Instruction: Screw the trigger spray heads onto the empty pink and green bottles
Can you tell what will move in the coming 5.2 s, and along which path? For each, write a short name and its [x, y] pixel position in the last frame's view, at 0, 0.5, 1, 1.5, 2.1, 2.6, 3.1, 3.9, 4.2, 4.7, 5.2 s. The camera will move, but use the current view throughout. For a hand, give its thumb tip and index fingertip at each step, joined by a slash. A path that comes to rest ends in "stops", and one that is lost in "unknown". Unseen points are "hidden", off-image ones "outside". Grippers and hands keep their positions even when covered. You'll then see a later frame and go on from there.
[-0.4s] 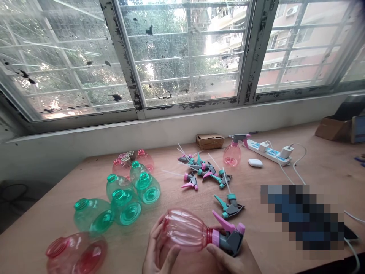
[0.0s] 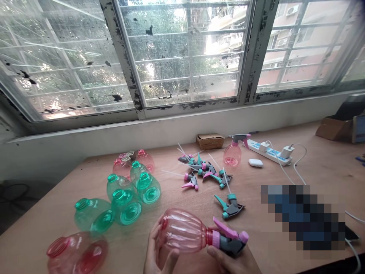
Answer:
pink and grey trigger spray head: [230, 239] [230, 239] [228, 240] [227, 242] [227, 244] [226, 247] [225, 246] [234, 236] [227, 252] [232, 243] [235, 237]
left hand: [174, 244]/[164, 222] [175, 245]/[165, 221] [177, 243]/[165, 220] [177, 245]/[163, 220] [172, 240]/[163, 222] [173, 242]/[160, 222] [171, 242]/[163, 220] [178, 242]/[167, 219] [172, 242]/[163, 222] [180, 246]/[166, 220] [184, 246]/[170, 222]
right hand: [209, 246]/[209, 230] [208, 245]/[210, 231] [208, 245]/[209, 230] [207, 247]/[206, 232] [207, 248]/[207, 231] [205, 250]/[205, 234] [205, 249]/[204, 234] [212, 238]/[209, 228] [206, 253]/[204, 238] [209, 242]/[208, 231] [215, 237]/[210, 230]

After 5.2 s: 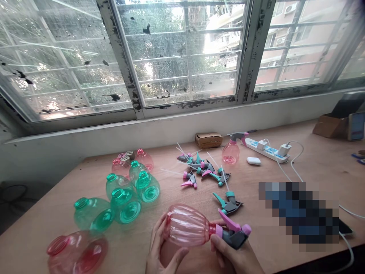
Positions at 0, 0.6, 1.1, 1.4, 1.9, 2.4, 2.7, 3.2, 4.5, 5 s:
pink ribbed plastic bottle: [188, 226] [185, 227] [186, 225] [184, 227] [182, 230] [181, 234] [185, 228] [181, 238] [236, 154] [237, 154]
pink and grey trigger spray head: [233, 234] [229, 240] [231, 235] [226, 241] [224, 252] [224, 252] [228, 243] [224, 257] [239, 138] [238, 136]
left hand: [183, 243]/[169, 220] [181, 244]/[167, 219] [180, 242]/[167, 220] [179, 241]/[165, 219] [174, 239]/[163, 219] unknown
right hand: [213, 234]/[209, 227] [207, 241]/[207, 232] [211, 240]/[207, 232] [206, 245]/[206, 234] [203, 255]/[204, 239] [204, 257]/[206, 237] [207, 249]/[207, 235] [206, 261]/[204, 241] [237, 145]/[244, 150] [232, 143]/[241, 145]

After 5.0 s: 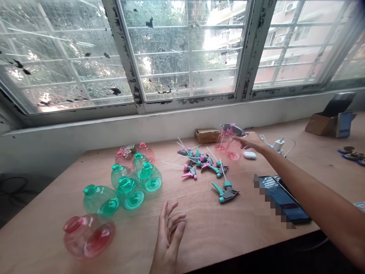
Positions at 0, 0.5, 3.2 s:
right hand: [229, 137]/[237, 139] [277, 176]/[277, 170] [282, 183]/[288, 175]

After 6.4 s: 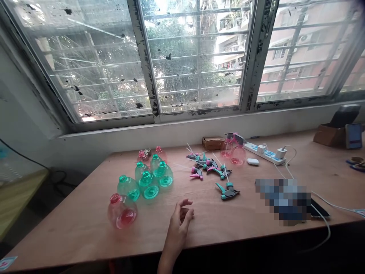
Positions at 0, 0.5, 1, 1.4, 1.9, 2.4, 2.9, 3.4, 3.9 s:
green ribbed plastic bottle: [164, 174] [164, 174] [164, 174] [164, 174] [180, 188] [190, 195] [190, 194] [190, 194] [193, 204]
teal and grey trigger spray head: [229, 193] [229, 193] [229, 193] [229, 193] [227, 198] [234, 194] [242, 195] [245, 197] [224, 202]
left hand: [192, 209]/[191, 202] [191, 210]/[191, 203] [191, 209]/[190, 202] [175, 180]/[170, 173] [185, 187]/[177, 175] [190, 204]/[179, 193] [190, 201]/[178, 190] [186, 197]/[176, 189] [176, 195]/[177, 193]

